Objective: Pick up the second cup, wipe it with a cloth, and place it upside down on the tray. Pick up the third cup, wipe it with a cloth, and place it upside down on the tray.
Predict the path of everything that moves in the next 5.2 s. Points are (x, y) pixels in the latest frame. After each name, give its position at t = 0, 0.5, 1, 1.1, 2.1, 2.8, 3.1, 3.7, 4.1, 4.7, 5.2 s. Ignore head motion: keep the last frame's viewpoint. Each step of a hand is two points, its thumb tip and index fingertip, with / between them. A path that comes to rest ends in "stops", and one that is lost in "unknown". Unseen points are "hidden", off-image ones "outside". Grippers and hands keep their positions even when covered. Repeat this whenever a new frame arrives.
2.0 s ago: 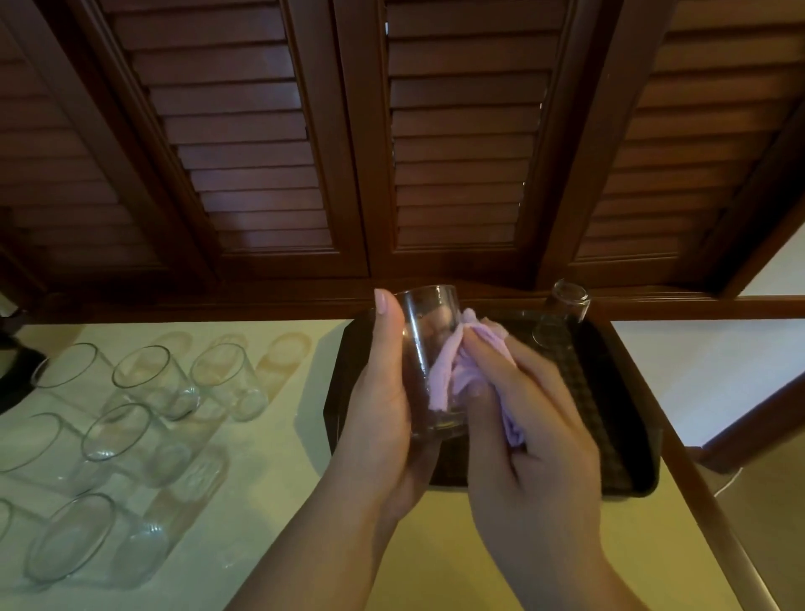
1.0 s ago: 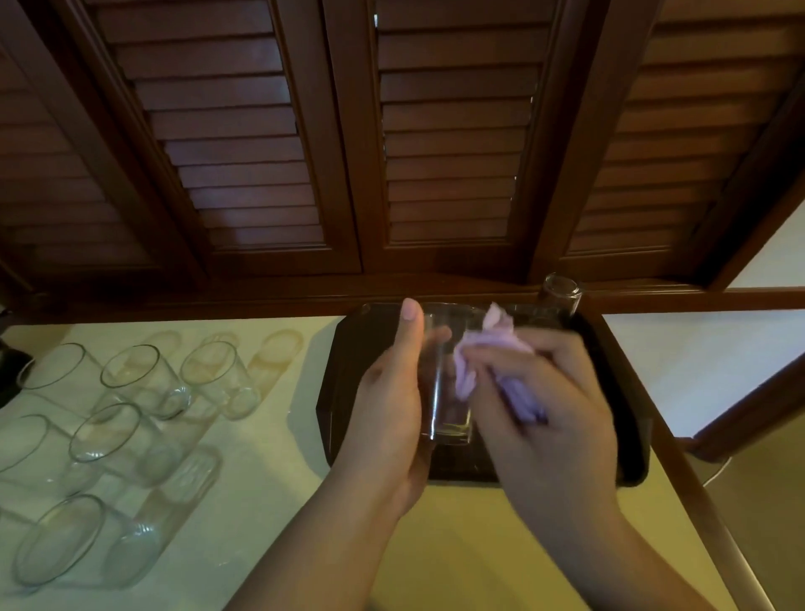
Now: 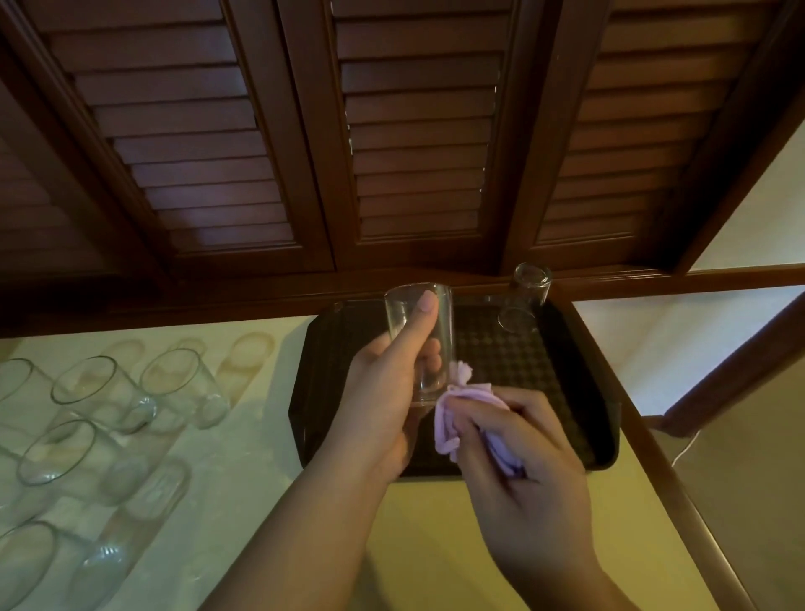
lilac cloth: (468, 416) (502, 417) (504, 410) (505, 408) (506, 408) (347, 439) (233, 467) (213, 483) (102, 293) outside outside
clear drinking glass: (421, 340) (433, 341) (449, 318) (447, 318) (441, 305) (441, 295) stops
clear drinking glass: (185, 388) (185, 388) (185, 388) (185, 388) (185, 388) (185, 388) (185, 388) (174, 399) (107, 333) outside outside
left hand: (437, 299)/(443, 320) (449, 315)/(438, 330) (451, 335)/(436, 299) (448, 328)/(433, 294) (466, 285)/(422, 238) (256, 463)/(242, 479) (157, 439)/(131, 397) (194, 401)/(201, 347) (128, 354)/(123, 288) outside outside/(8, 262)
right hand: (457, 428)/(448, 396) (507, 443)/(495, 412) (504, 443)/(498, 421) (503, 444)/(500, 421) (507, 443)/(499, 421) (360, 454)/(336, 433) (251, 469)/(209, 469) (229, 441)/(194, 463) (98, 311)/(94, 267) outside (18, 267)/outside

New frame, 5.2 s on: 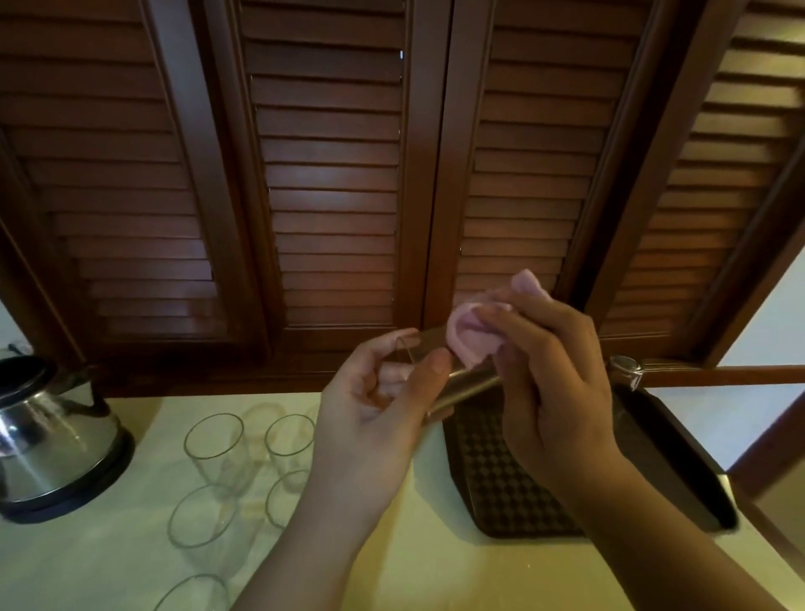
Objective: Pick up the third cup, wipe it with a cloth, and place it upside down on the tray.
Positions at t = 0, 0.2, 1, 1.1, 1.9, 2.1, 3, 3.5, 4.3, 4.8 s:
lilac cloth: (478, 328) (505, 312) (633, 397) (645, 398) (682, 404) (684, 367) (657, 349) (652, 350) (661, 404) (687, 399)
clear drinking glass: (453, 369) (491, 368) (597, 435) (612, 439) (642, 401) (658, 396) (636, 394) (640, 390) (601, 386) (665, 384)
left hand: (440, 357)/(423, 335) (477, 370)/(464, 339) (564, 377)/(623, 394) (599, 367)/(613, 382) (666, 363)/(653, 381) (656, 350)/(646, 371) (651, 348)/(630, 349) (642, 340)/(623, 343) (651, 348)/(596, 371) (720, 355)/(608, 341)
right hand: (507, 341)/(492, 302) (537, 305)/(506, 304) (650, 399)/(629, 364) (667, 397)/(641, 355) (680, 422)/(673, 408) (682, 381)/(686, 346) (668, 361)/(658, 316) (662, 360)/(655, 318) (657, 419)/(655, 366) unknown

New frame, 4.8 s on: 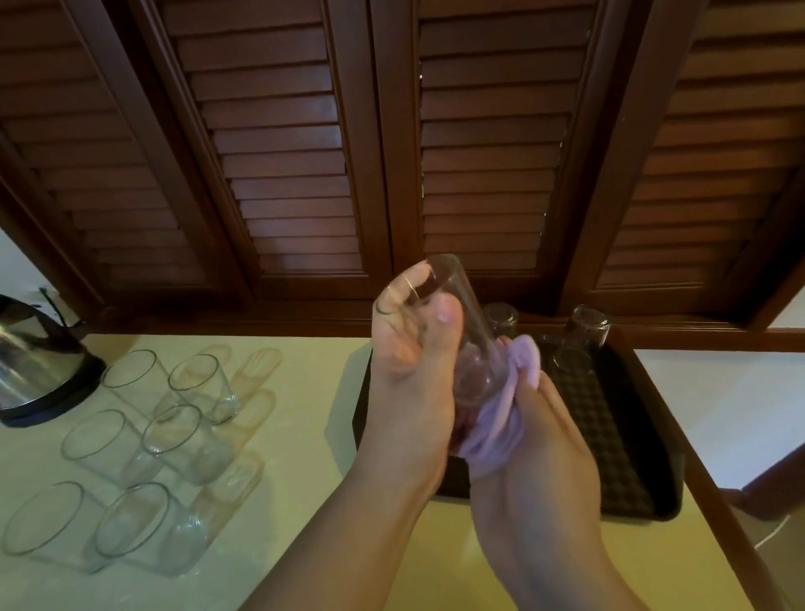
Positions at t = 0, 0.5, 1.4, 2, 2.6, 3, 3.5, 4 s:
lilac cloth: (499, 355) (530, 349) (545, 348) (503, 451) (552, 355) (469, 423) (476, 431) (345, 343)
clear drinking glass: (450, 334) (463, 354) (464, 370) (469, 392) (475, 355) (442, 372) (387, 360) (360, 387)
left hand: (478, 297)/(442, 282) (486, 321)/(452, 302) (486, 349)/(435, 314) (469, 343)/(458, 324) (489, 318)/(462, 310) (446, 307)/(402, 284) (368, 310)/(366, 305) (327, 302)/(400, 325)

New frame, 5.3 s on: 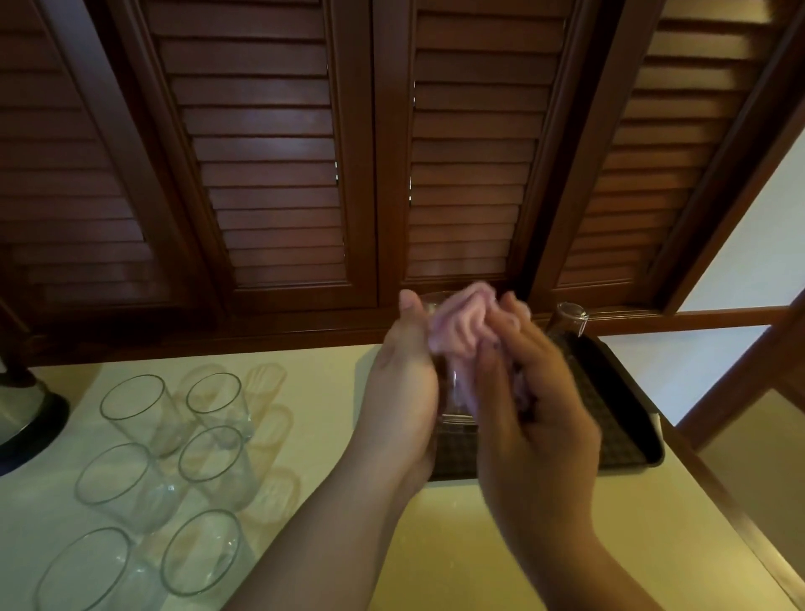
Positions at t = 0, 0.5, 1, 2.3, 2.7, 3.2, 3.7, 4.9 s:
lilac cloth: (465, 325) (487, 287) (499, 309) (588, 331) (573, 358) (567, 363) (546, 365) (582, 412)
clear drinking glass: (453, 363) (467, 354) (468, 349) (551, 322) (532, 321) (509, 340) (494, 365) (555, 354)
left hand: (411, 296)/(466, 316) (447, 294)/(487, 310) (477, 299)/(501, 303) (514, 282)/(564, 317) (548, 275)/(565, 315) (498, 272)/(536, 335) (478, 293)/(525, 348) (611, 343)/(536, 314)
right hand: (480, 363)/(484, 318) (498, 325)/(499, 286) (495, 318)/(495, 283) (584, 331)/(581, 314) (556, 372)/(568, 353) (553, 372)/(553, 363) (545, 373)/(529, 364) (588, 370)/(552, 361)

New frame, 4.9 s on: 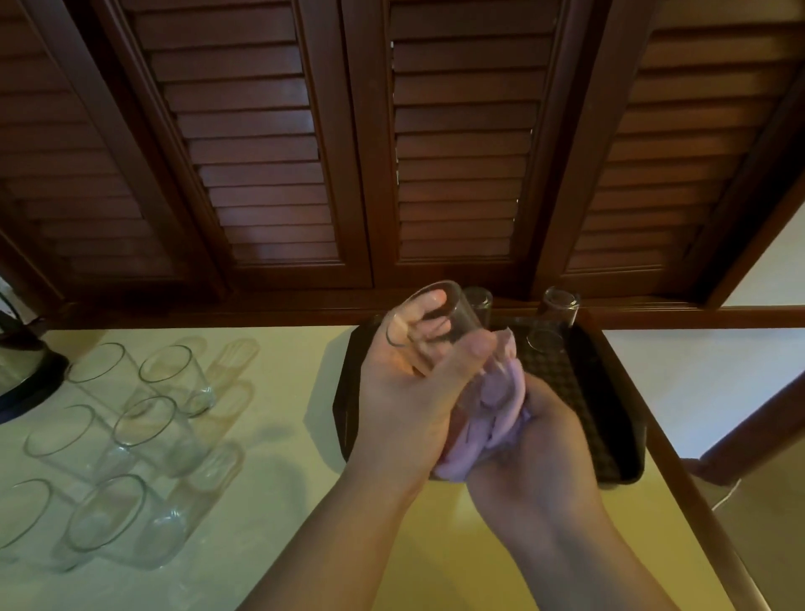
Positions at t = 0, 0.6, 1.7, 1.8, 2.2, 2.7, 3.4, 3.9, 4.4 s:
lilac cloth: (488, 416) (459, 348) (455, 340) (454, 336) (447, 373) (454, 404) stops
clear drinking glass: (450, 348) (426, 378) (425, 378) (426, 379) (396, 341) (399, 318) (409, 316) stops
left hand: (498, 339)/(449, 301) (393, 310)/(438, 344) (450, 415)/(436, 366) (451, 411)/(437, 362) (422, 357)/(397, 320) (426, 335)/(402, 306) (433, 334)/(407, 308) (426, 338)/(401, 305) (431, 344)/(389, 302)
right hand: (507, 369)/(459, 355) (447, 362)/(435, 351) (438, 327)/(436, 336) (438, 329)/(442, 324) (442, 382)/(436, 364) (451, 423)/(445, 415) stops

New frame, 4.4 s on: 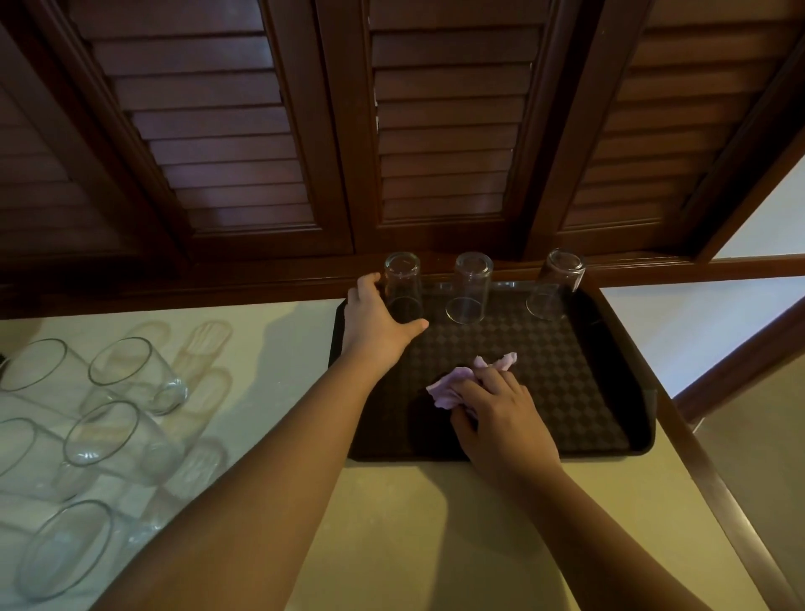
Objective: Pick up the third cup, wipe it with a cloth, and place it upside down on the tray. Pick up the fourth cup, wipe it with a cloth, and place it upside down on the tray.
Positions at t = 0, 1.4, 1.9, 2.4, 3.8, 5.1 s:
lilac cloth: (457, 384) (108, 459) (103, 473) (11, 494) (320, 305) (335, 349)
clear drinking glass: (82, 552) (82, 552) (82, 552) outside (156, 376) (321, 409)
left hand: (425, 318)/(376, 273) outside outside/(90, 485) outside/(33, 476) (215, 405)/(117, 331) (325, 270)/(386, 313)
right hand: (457, 402)/(448, 395) (151, 460)/(79, 467) (127, 460)/(65, 468) (36, 456)/outside (337, 300)/(301, 266) (341, 390)/(308, 335)

